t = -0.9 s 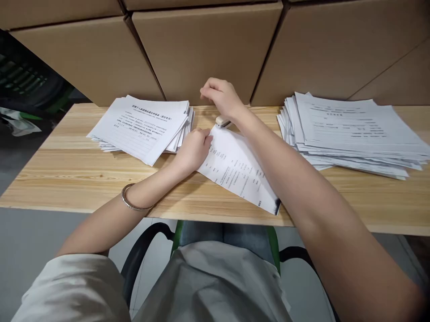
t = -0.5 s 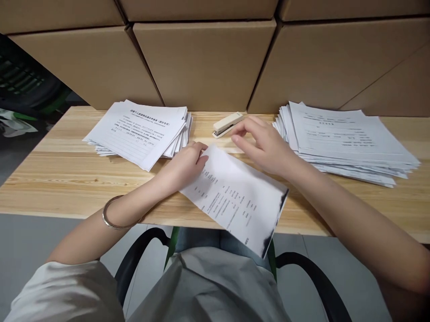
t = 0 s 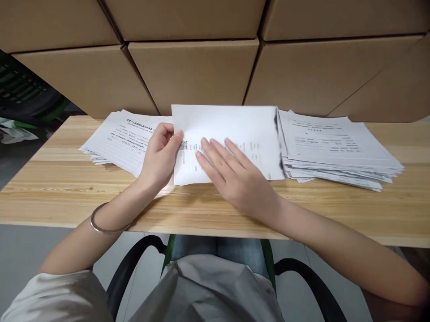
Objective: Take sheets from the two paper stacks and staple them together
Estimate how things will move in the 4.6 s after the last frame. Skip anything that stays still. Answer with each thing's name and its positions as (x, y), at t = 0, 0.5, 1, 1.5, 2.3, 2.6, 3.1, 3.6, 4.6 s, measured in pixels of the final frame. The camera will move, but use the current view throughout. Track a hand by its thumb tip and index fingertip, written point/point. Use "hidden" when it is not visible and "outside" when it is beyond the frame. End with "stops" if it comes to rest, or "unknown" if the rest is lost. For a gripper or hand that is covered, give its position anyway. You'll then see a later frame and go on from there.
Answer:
printed paper set with black-smudged edge: (227, 144) (337, 109) (317, 129) (319, 133) (322, 140) stops
left hand: (179, 132)/(178, 134) (191, 137)/(191, 128) (182, 136)/(189, 130) (169, 127)/(180, 132) (163, 141)/(159, 147) (160, 138)/(160, 145) (169, 147)/(162, 137) unknown
right hand: (207, 178)/(185, 163) (332, 117)/(300, 109) (333, 135)/(302, 133) unknown

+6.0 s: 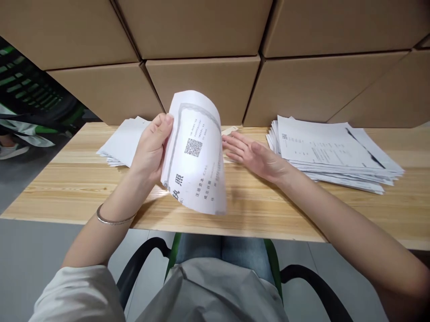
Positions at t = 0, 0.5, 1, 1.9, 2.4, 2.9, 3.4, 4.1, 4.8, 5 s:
certificate sheet with ornate border and QR code: (195, 154) (215, 144) (231, 142) (234, 174) (233, 174) (244, 168) (249, 115) hidden hidden hidden
printed sheet with small text columns: (123, 141) (123, 141) (123, 141) (133, 144) (132, 142) (209, 158) (231, 153) (237, 146) (236, 187) (231, 188)
left hand: (176, 112)/(170, 130) (173, 115)/(162, 129) (164, 107)/(167, 127) (176, 142)/(173, 147) (171, 130)/(170, 142) (177, 119)/(173, 137) (191, 131)/(184, 143) (208, 149)/(196, 123) (215, 161)/(214, 160) (205, 158)/(205, 144)
right hand: (248, 140)/(227, 132) (249, 135)/(241, 139) (254, 139)/(258, 137) (246, 162)/(250, 160) (244, 161)/(257, 166) (243, 151)/(245, 152) (279, 116)/(260, 123) (259, 141)/(260, 124) (250, 155)/(243, 145) (242, 164)/(232, 159)

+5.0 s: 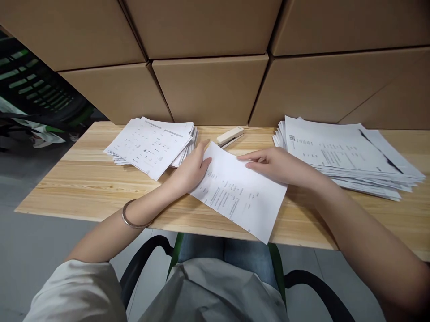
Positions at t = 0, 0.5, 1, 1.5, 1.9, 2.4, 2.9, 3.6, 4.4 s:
printed sheet with small text columns: (235, 190) (242, 191) (245, 185) (238, 189) (237, 190) (243, 193) (237, 145) (343, 119) hidden
left hand: (209, 159)/(209, 145) (209, 156)/(212, 161) (213, 153)/(216, 160) (213, 153)/(216, 155) (213, 154)/(217, 156) (212, 164)/(215, 166) (191, 140)/(190, 135) (214, 148)/(215, 141) (210, 150)/(214, 144)
right hand: (247, 165)/(237, 160) (249, 164)/(240, 167) (250, 140)/(245, 147) (209, 124)/(208, 125) (211, 132)/(207, 127) (225, 131)/(222, 131) (198, 187)/(192, 149) (345, 134)/(320, 122) unknown

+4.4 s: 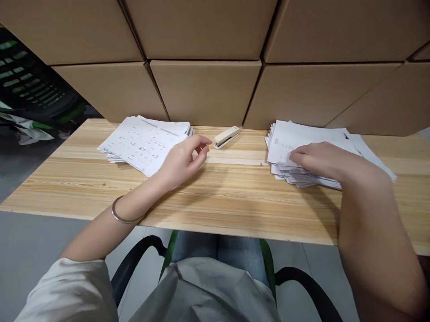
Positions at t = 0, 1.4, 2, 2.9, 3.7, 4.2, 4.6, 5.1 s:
white sheet with boxed form: (140, 143) (129, 138) (179, 109) (213, 141) (215, 162) (216, 165) (201, 140) (205, 139)
white sheet with blank back: hidden hidden hidden hidden hidden (232, 182) (250, 138) (250, 137)
left hand: (205, 149)/(208, 144) (173, 154)/(167, 146) (154, 111)/(156, 120) (186, 132)/(185, 114) (224, 156)/(223, 168) (226, 163)/(224, 170) (194, 134)/(190, 143) (193, 134)/(194, 140)

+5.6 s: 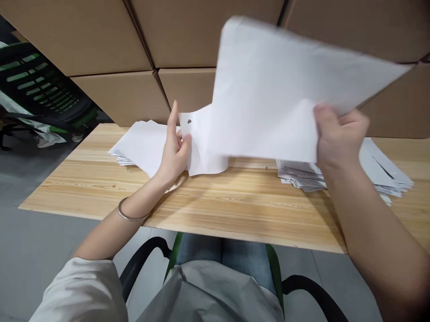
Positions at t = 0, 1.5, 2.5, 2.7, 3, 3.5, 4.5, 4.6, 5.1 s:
white sheet with blank back: (282, 94) (239, 145) (242, 159) (241, 173) (235, 182) (240, 191) (238, 192) (238, 192) (238, 200)
left hand: (196, 134)/(190, 116) (213, 147)/(204, 145) (220, 153)/(217, 146) (222, 161)/(218, 154) (209, 156)/(208, 148) (209, 160)/(216, 154) (215, 156)/(220, 156) (215, 156)/(220, 157) (213, 162)/(222, 162)
right hand: (315, 104)/(313, 105) (264, 143)/(262, 133) (266, 136)/(263, 138) (260, 142)/(256, 145) (252, 165)/(260, 174) (254, 171)/(248, 164) (215, 135)/(208, 128) (215, 136)/(208, 127) (230, 130)/(224, 125)

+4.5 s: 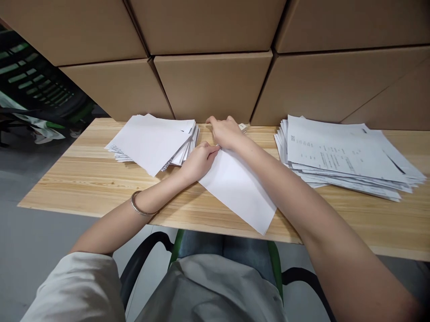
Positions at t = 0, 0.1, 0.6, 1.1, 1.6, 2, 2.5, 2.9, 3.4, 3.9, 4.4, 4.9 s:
white sheet with blank back: (240, 189) (240, 188) (241, 197) (243, 153) (319, 120) (338, 131) (342, 141) (343, 146) stops
white sheet with printed grid table: (150, 142) (150, 142) (150, 142) (150, 142) (150, 142) (150, 142) (150, 142) (150, 142) (139, 140) (208, 136) (239, 166) (241, 165)
white sheet with bold black lines: hidden hidden hidden hidden hidden hidden hidden hidden hidden hidden (138, 136) (160, 124)
left hand: (215, 151)/(221, 151) (215, 151)/(221, 151) (213, 157)/(223, 157) (192, 130)/(198, 122) (194, 131)/(197, 124) (200, 138)/(205, 131) (202, 140)/(209, 136) (188, 138)/(176, 136) (174, 139)/(166, 148) (158, 112)/(162, 122) (186, 141)/(174, 137) (166, 117)/(163, 127)
right hand: (216, 129)/(208, 122) (216, 130)/(208, 120) (231, 123)/(225, 118) (214, 176)/(204, 157) (338, 122)/(319, 126) (341, 142)/(324, 141) (311, 155)/(309, 157) (301, 128)/(303, 139) (233, 157)/(232, 158) (241, 151)/(228, 131) (247, 152)/(244, 145) (248, 153)/(245, 150)

